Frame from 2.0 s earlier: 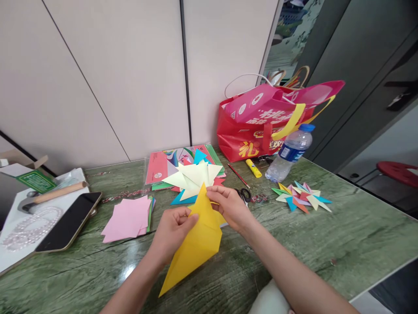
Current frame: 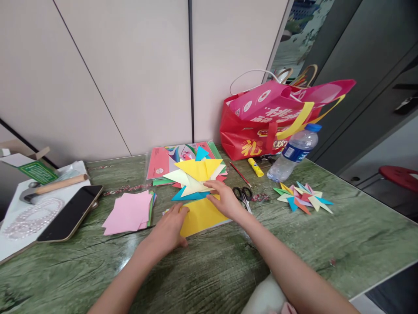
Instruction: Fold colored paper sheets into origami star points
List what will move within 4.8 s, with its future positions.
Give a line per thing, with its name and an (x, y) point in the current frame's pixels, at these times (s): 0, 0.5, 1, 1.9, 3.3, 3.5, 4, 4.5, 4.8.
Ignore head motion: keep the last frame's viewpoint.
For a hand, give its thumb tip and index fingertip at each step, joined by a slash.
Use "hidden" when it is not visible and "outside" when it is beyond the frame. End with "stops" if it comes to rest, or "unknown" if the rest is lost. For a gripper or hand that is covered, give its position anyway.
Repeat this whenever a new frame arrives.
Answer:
yellow paper sheet: (201, 216) (198, 217) (201, 207) (196, 194) (204, 213) (204, 214) (208, 218) (211, 219) (212, 221)
left hand: (181, 244)/(191, 216) (182, 239)/(190, 221) (183, 225)/(189, 229) (191, 200)/(181, 186) (198, 206)/(194, 187) (194, 204)/(189, 183) (196, 205)/(185, 193) (194, 203)/(187, 193) (194, 202)/(186, 195)
right hand: (208, 197)/(201, 186) (205, 217)/(197, 201) (195, 222)/(191, 216) (202, 199)/(199, 201) (190, 217)/(199, 203) (190, 219)/(198, 194) (195, 211)/(197, 202) (199, 208)/(200, 204) (200, 208)/(199, 205)

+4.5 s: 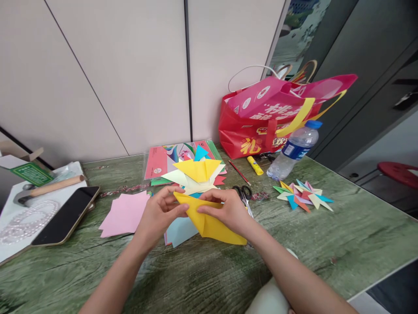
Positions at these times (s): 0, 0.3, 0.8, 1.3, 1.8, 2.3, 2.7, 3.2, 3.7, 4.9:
left hand: (192, 204)/(185, 193) (192, 203)/(184, 195) (191, 202)/(185, 195) (189, 202)/(185, 195) (185, 199)/(187, 196) (186, 200)/(188, 194) (185, 200)/(189, 195) (184, 199)/(189, 196) (194, 205)/(196, 205) (201, 208)/(205, 212)
right hand: (198, 209)/(198, 205) (198, 209)/(198, 205) (199, 210)/(198, 205) (199, 210)/(197, 206) (200, 210)/(198, 205) (201, 210)/(198, 205) (201, 209)/(199, 205) (200, 211)/(200, 206) (198, 214)/(202, 209) (202, 201)/(204, 201)

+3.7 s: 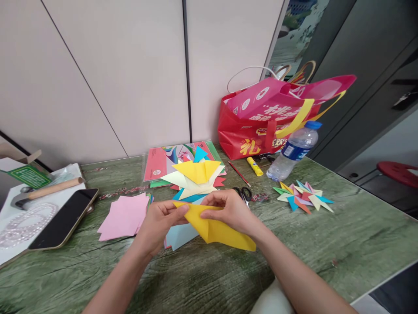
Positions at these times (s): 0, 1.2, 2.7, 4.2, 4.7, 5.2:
yellow paper sheet: (214, 227) (209, 223) (205, 229) (203, 255) (198, 268) (197, 266)
left hand: (194, 207)/(196, 207) (201, 210)/(205, 213) (192, 202)/(189, 213) (206, 222)/(195, 245) (208, 232)/(184, 248) (204, 228)/(185, 246)
right hand: (198, 216)/(201, 211) (202, 203)/(204, 202) (199, 207)/(201, 206) (199, 216)/(197, 189) (203, 217)/(198, 195) (213, 191)/(215, 181)

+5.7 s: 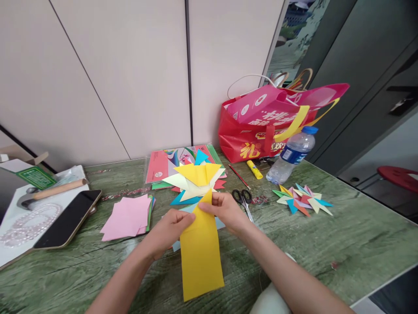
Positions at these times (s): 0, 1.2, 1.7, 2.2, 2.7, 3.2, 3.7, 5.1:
yellow paper sheet: (201, 250) (182, 210) (190, 210) (191, 209) (192, 219) (203, 220) (204, 220) (209, 223)
right hand: (199, 206)/(199, 204) (198, 218)/(193, 213) (194, 213)/(203, 193) (207, 196)/(215, 177) (195, 215)/(192, 207) (192, 218)/(194, 203) (197, 214)/(197, 207) (200, 211)/(199, 209)

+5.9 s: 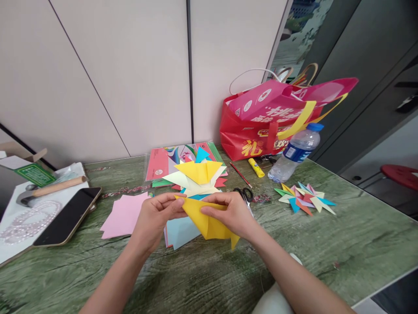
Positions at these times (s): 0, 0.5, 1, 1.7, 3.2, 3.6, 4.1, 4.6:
yellow paper sheet: (211, 222) (213, 221) (212, 224) (212, 224) (208, 223) (206, 246) (199, 255) (193, 241)
left hand: (187, 199)/(188, 197) (184, 200)/(185, 197) (190, 202)/(192, 200) (190, 203)/(193, 200) (205, 210)/(201, 228) (209, 222)/(191, 238) (206, 232)/(180, 237) (198, 217)/(188, 235)
right hand: (201, 209)/(199, 207) (202, 209)/(200, 207) (201, 210)/(200, 207) (200, 210)/(200, 208) (205, 200)/(206, 195) (199, 215)/(200, 197) (206, 211)/(205, 194) (207, 201)/(211, 196)

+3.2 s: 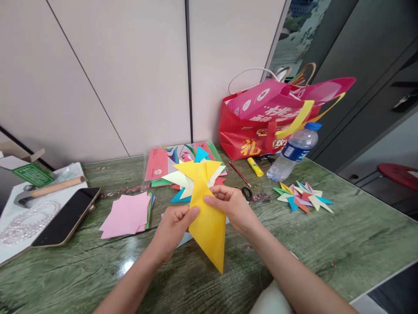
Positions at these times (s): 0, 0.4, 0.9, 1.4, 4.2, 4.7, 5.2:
yellow paper sheet: (208, 222) (206, 245) (199, 255) (192, 241) (198, 173) stops
light blue paper sheet: (186, 237) (186, 237) (186, 237) (186, 237) (191, 226) (208, 208) (203, 215)
left hand: (205, 210)/(201, 227) (209, 221)/(190, 237) (206, 232)/(179, 237) (197, 217)/(188, 235) unknown
right hand: (204, 200)/(205, 195) (198, 215)/(199, 196) (205, 211)/(204, 194) (206, 201)/(211, 195) (199, 239)/(188, 229) (193, 232)/(183, 226) (195, 219)/(195, 226)

